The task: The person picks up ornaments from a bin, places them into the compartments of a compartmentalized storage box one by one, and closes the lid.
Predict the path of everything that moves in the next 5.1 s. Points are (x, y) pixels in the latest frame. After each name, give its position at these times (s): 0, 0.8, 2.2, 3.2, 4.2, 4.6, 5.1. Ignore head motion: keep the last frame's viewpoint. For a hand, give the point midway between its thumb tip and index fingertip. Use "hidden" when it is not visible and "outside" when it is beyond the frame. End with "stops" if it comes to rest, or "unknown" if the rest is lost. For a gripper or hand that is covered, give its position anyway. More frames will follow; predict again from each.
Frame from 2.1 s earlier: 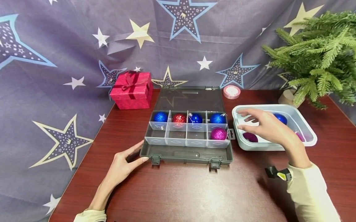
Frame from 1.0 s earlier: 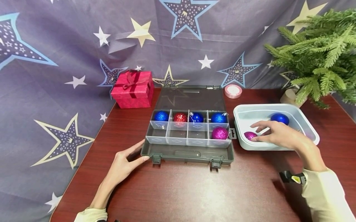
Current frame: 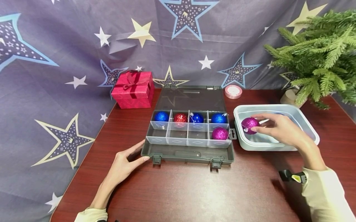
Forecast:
glittery magenta ball ornament: (250, 126) (243, 119) (196, 133) (200, 134) stops
right hand: (248, 124) (242, 117) (200, 124) (242, 119) (272, 120) stops

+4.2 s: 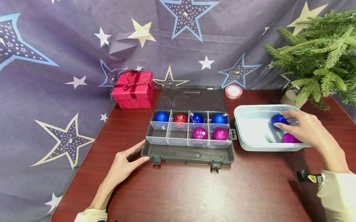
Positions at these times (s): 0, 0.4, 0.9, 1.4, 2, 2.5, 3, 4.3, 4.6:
satin blue ball ornament: (280, 121) (280, 122) (277, 122) (271, 124) (261, 119) (252, 115) (238, 116) (194, 121) (187, 123)
right hand: (273, 120) (274, 120) (273, 119) (266, 121) (257, 118) (251, 114) (235, 115) (190, 121) (183, 122)

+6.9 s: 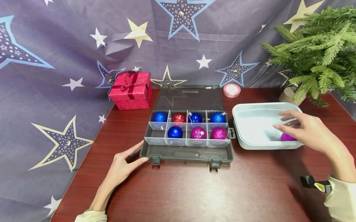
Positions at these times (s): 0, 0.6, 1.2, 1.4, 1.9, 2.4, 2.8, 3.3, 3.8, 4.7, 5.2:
satin magenta ball ornament: (290, 137) (290, 137) (282, 133) (276, 132) (268, 126) (258, 120) (246, 117) (228, 118) (209, 119) (181, 122) (169, 123)
right hand: (271, 121) (286, 126) (280, 129) (272, 129) (263, 124) (253, 121) (244, 116) (224, 117) (206, 117) (176, 121) (163, 122)

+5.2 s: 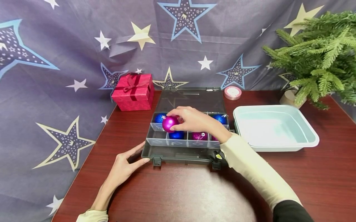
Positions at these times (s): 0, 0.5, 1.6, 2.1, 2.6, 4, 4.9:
satin magenta ball ornament: (171, 124) (162, 126) (158, 133) stops
right hand: (165, 123) (157, 124) (166, 119) (191, 110) (215, 94) (221, 86) (219, 90)

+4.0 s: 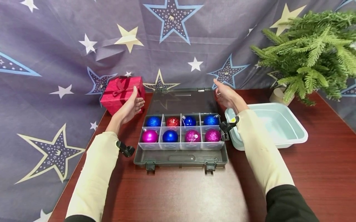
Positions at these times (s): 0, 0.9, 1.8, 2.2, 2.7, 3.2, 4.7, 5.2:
translucent gray storage box lid: (182, 101) (183, 101) (183, 97) (182, 95) (181, 92) (180, 89) (178, 105) (179, 120)
left hand: (137, 94) (142, 97) (138, 94) (136, 93) (134, 92) (129, 93) (124, 110) (128, 126)
right hand: (212, 86) (210, 91) (209, 87) (212, 85) (209, 82) (214, 81) (225, 106) (223, 120)

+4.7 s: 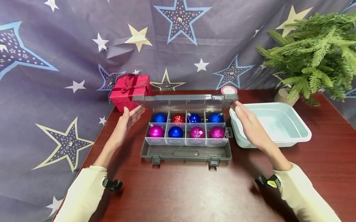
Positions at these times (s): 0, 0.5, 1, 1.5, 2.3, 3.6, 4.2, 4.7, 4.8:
translucent gray storage box lid: (185, 102) (186, 116) (185, 125) (186, 126) (185, 127) (186, 132) stops
left hand: (133, 106) (136, 121) (139, 127) (140, 130) (140, 132) (143, 140) (144, 143) stops
right hand: (230, 104) (228, 117) (224, 127) (223, 131) (221, 135) (219, 145) (219, 147) stops

